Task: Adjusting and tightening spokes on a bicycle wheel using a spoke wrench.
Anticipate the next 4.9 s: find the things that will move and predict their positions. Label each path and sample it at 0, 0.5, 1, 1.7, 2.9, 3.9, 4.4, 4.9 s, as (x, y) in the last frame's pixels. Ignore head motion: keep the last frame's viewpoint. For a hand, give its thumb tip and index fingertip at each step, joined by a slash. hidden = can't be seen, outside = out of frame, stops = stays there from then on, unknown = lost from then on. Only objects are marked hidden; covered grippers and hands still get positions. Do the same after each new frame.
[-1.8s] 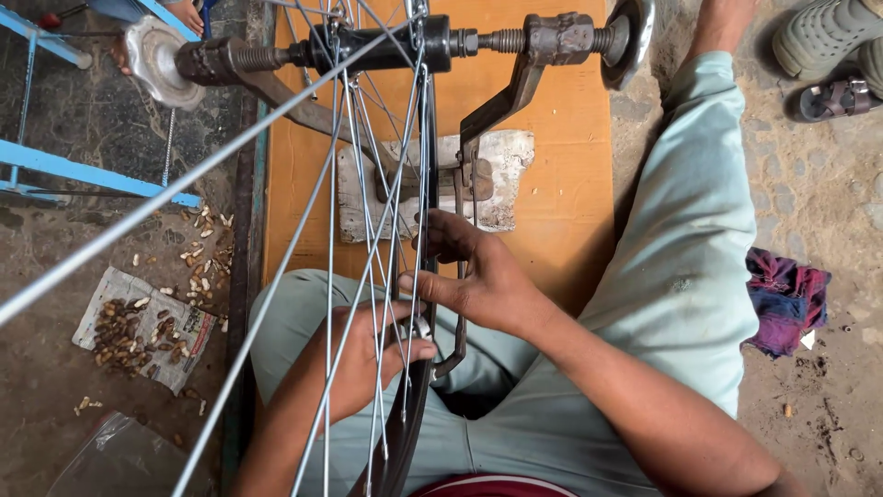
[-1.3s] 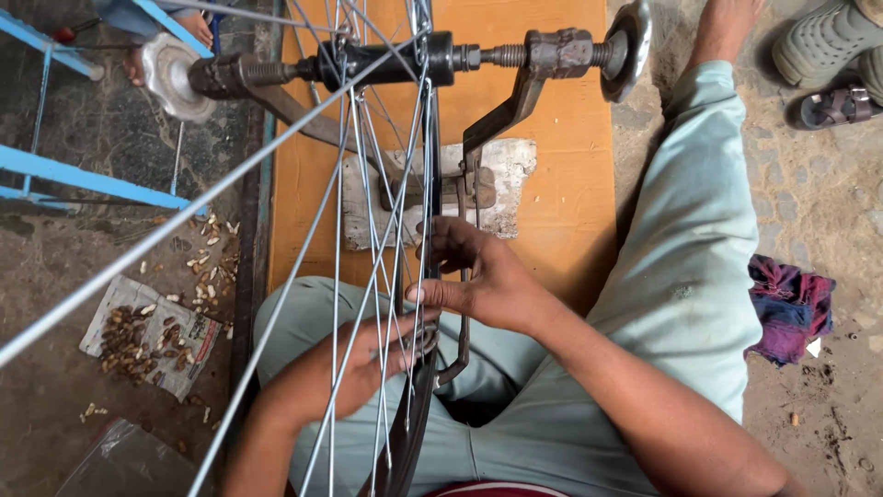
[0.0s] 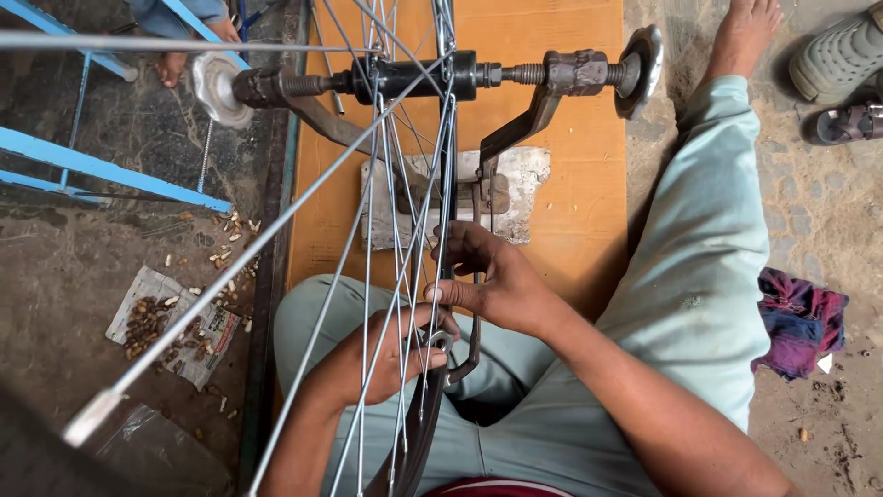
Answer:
black spoked bicycle wheel: (411, 79) (435, 81) (421, 80) (429, 60) (435, 94) (426, 30) (426, 30) (466, 29)
small round silver spoke wrench: (436, 341) (433, 320) hidden hidden (440, 322) hidden hidden hidden
metal truing stand with wooden base: (455, 195) (455, 195) (455, 195) (455, 195) (455, 195) (449, 170) (450, 177) (479, 178)
left hand: (443, 359)/(444, 335) (427, 336)/(423, 313) (428, 308)/(424, 286) (435, 328)/(434, 335) (438, 325)/(436, 309) (395, 136)/(402, 130) (422, 139)/(434, 132) (411, 154)/(428, 145)
right hand: (435, 293)/(439, 232) (442, 283)/(457, 215) (431, 313)/(440, 247) (430, 315)/(434, 264) (437, 312)/(448, 245) (474, 113)/(476, 129) (477, 140)/(497, 143) outside

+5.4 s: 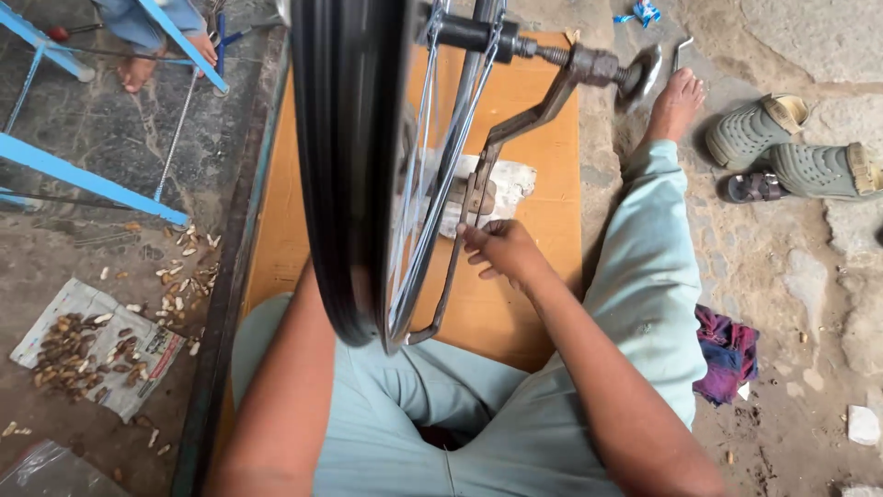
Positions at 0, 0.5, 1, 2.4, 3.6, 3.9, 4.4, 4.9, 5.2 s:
black spoked bicycle wheel: (462, 34) (462, 34) (462, 34) (462, 34) (415, 16) (419, 17) (405, 20) (436, 15) (491, 6)
metal truing stand with wooden base: (455, 191) (453, 185) (454, 182) (413, 175) stops
left hand: (358, 194)/(381, 189) (399, 234)/(408, 231) (404, 239)/(408, 228) (449, 248)/(435, 250) (451, 240)/(436, 243) (448, 239)/(436, 246) stops
right hand: (462, 233)/(478, 254) (444, 252)/(451, 244) (445, 253)/(454, 251) (488, 248)/(492, 253) (472, 328)/(470, 304) (478, 335)/(477, 305) (492, 355)/(497, 334) (496, 342)/(480, 313) (750, 402)/(719, 357)

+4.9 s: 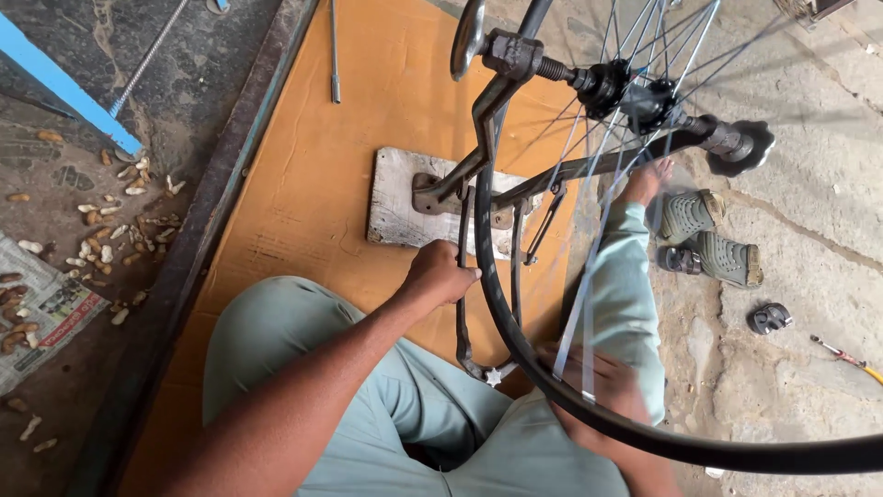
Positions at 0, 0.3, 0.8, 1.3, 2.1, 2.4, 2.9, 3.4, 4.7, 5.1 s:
black spoked bicycle wheel: (632, 97) (626, 93) (625, 96) (632, 96) (617, 92) (612, 94) (626, 91) stops
small round silver spoke wrench: hidden hidden hidden hidden (490, 285) (499, 282) (501, 281) (509, 267) (520, 283) (516, 294)
left hand: (480, 273)/(460, 279) (478, 271)/(458, 279) (478, 274)/(458, 281) (479, 277)/(452, 270) (497, 273)/(509, 274) (491, 266)/(503, 266) (494, 274)/(506, 263) (502, 270)/(513, 254) (513, 272)/(523, 269) (506, 309)/(526, 277)
right hand: (557, 389)/(550, 361) (787, 462)/(749, 423) (533, 358)/(534, 335) (546, 282)/(545, 247) (535, 255)/(526, 202) (534, 254)/(525, 201) (540, 254)/(531, 197) (541, 253)/(532, 195) (544, 257)/(529, 200) (548, 257)/(532, 200)

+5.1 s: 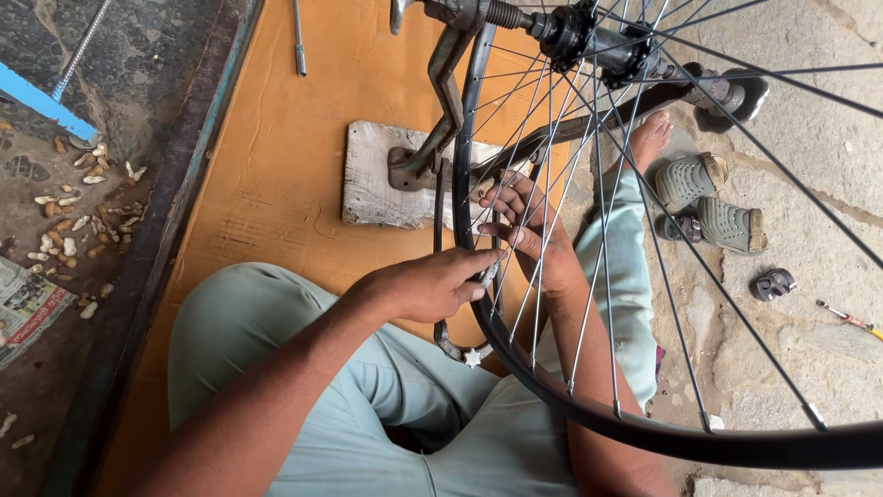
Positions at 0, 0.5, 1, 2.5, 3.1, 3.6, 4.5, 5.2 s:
black spoked bicycle wheel: (602, 46) (605, 50) (586, 32) (587, 40) (595, 42) (606, 51) stops
small round silver spoke wrench: (488, 273) (496, 277) (509, 327) (480, 266) (477, 238) (478, 261) (478, 263) hidden
left hand: (478, 290)/(499, 255) (498, 287)/(482, 267) (489, 333)/(500, 322) (487, 274)/(494, 247) (473, 246)/(480, 227) (480, 276)/(474, 258) (486, 284)/(490, 260) (496, 273)/(481, 250)
right hand: (515, 233)/(502, 172) (517, 236)/(504, 176) (525, 255)/(503, 194) (531, 264)/(505, 208) (516, 257)/(504, 204) (515, 246)/(508, 190) stops

